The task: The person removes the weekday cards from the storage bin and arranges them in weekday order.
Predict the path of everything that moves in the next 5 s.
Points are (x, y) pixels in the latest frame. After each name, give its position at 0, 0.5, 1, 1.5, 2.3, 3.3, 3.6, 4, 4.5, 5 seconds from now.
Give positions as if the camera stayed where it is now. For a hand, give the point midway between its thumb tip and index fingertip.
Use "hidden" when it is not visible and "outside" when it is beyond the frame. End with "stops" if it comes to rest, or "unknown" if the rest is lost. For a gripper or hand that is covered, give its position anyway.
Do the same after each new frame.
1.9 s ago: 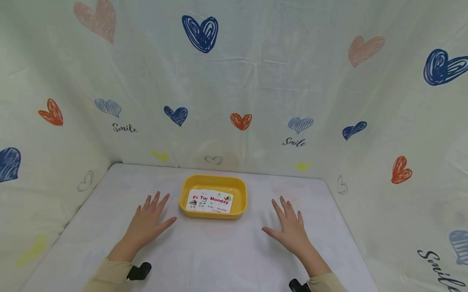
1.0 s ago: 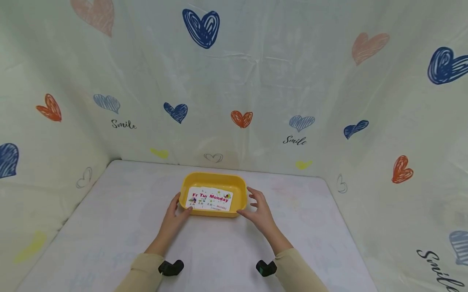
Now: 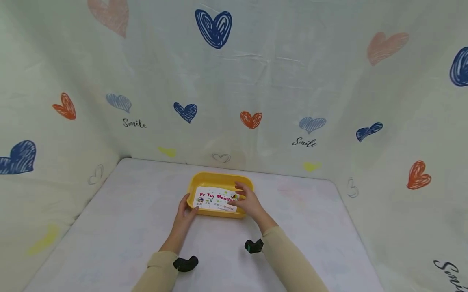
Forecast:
Monday card: (225, 200) (225, 200) (222, 199) (218, 199) (216, 198) (214, 198) (214, 198) (215, 197) (212, 197) (215, 194)
right hand: (229, 193) (226, 196) (223, 197) (221, 195) (219, 199) (219, 198) (219, 198) (220, 197) (219, 193) (223, 189)

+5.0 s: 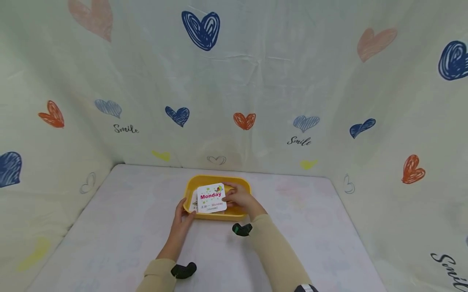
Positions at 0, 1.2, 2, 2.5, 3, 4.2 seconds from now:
Monday card: (211, 198) (253, 198) (267, 198) stops
right hand: (219, 192) (262, 193) (278, 196) (275, 196) (275, 197) (258, 191)

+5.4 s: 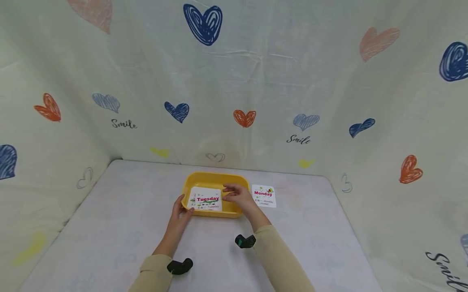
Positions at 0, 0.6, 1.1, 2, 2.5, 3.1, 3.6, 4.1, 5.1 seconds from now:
Tuesday card: (208, 200) (208, 200) (208, 199) (208, 199) (209, 199) (210, 199) (208, 198) (208, 197) (218, 192)
right hand: (221, 192) (215, 196) (215, 199) (214, 200) (215, 200) (217, 199) (215, 195) (216, 192) (225, 189)

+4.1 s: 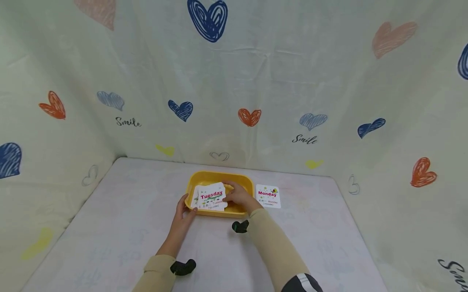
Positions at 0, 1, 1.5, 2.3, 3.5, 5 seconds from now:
Tuesday card: (211, 196) (221, 192) (232, 187) (258, 184) (285, 193) (295, 198)
right hand: (219, 192) (228, 189) (241, 186) (268, 185) (298, 194) (303, 202)

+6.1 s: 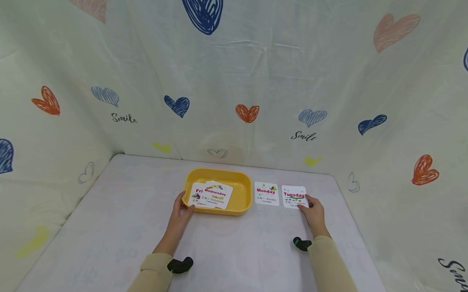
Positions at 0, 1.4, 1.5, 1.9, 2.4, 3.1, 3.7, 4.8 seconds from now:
right hand: (303, 202) (304, 203) (304, 203) (300, 191) (280, 186) (246, 181) (226, 189) (221, 191)

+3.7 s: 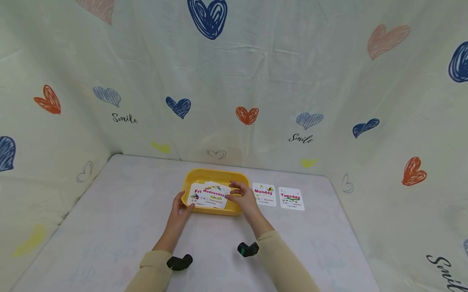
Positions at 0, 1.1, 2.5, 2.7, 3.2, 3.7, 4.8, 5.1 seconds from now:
Wednesday card: (215, 195) (215, 195) (214, 194) (215, 194) (214, 193) (211, 194) (218, 186) (222, 184)

